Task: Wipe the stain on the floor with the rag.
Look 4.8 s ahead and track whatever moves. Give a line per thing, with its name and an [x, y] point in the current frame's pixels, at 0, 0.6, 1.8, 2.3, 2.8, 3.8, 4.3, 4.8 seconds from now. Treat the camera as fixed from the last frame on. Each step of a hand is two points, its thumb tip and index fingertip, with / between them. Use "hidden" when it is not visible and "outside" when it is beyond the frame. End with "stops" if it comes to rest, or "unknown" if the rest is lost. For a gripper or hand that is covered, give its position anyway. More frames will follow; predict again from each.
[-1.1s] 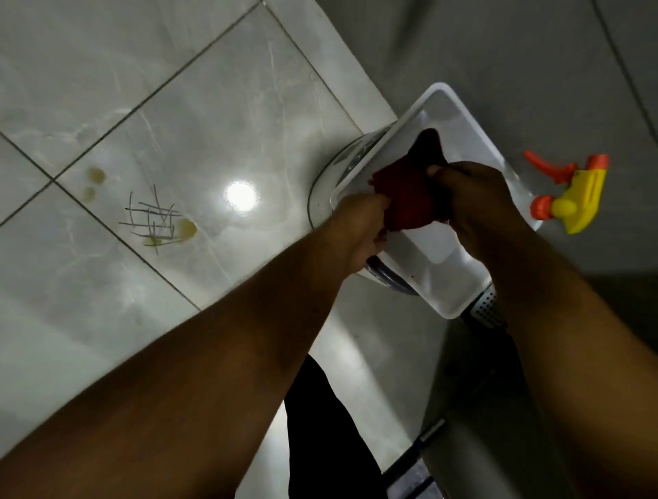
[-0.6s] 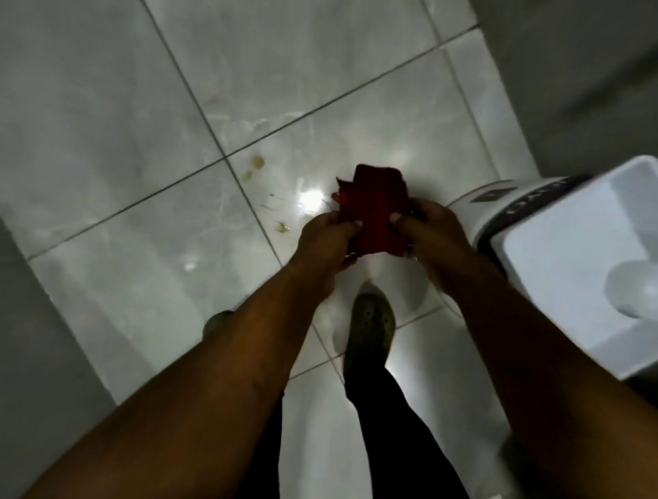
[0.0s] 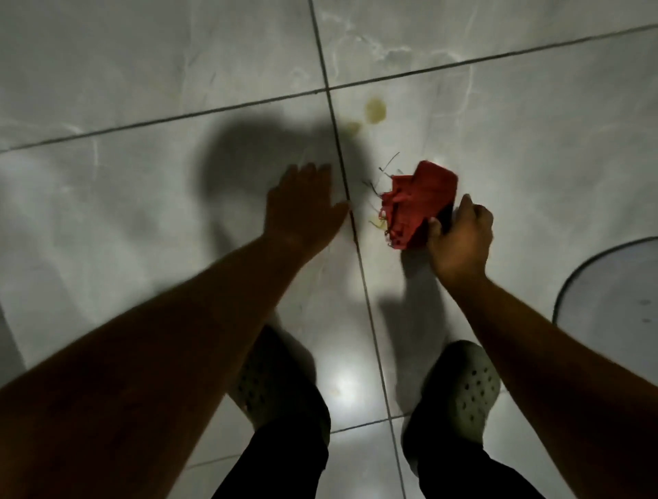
red rag: [418, 205] [398, 241] [356, 170] [455, 121] [418, 115] [424, 32] [448, 87] [342, 126]
left hand: [349, 199]/[323, 164] [271, 193]/[226, 141] [259, 184]/[212, 132] [245, 179]/[194, 125] [249, 167]/[202, 109] [250, 163]/[199, 112] [265, 185]/[218, 134] [257, 181]/[207, 133]
right hand: [433, 219]/[461, 201] [377, 283]/[390, 247] [320, 217]/[351, 175] [406, 121]/[452, 115] [397, 167]/[420, 119] [377, 50]/[420, 26] [422, 138]/[451, 89] [308, 182]/[336, 130]

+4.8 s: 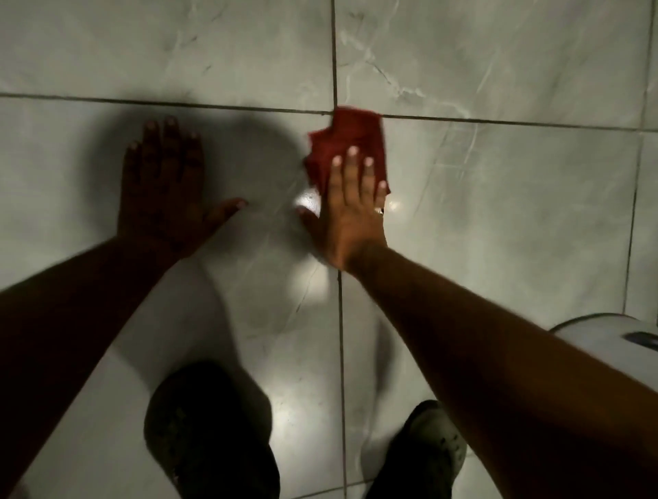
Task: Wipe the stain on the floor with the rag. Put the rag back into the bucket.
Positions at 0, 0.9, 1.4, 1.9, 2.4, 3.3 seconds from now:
red rag: [347, 155] [370, 255] [423, 130] [395, 170] [631, 253] outside
left hand: [240, 197]/[188, 129] [237, 241]/[193, 172] [250, 231]/[208, 164] [375, 200]/[365, 189] [614, 244]/[538, 249] outside
right hand: [299, 209]/[339, 159] [356, 315]/[367, 262] [360, 147]/[413, 125] [409, 177]/[424, 183] outside outside

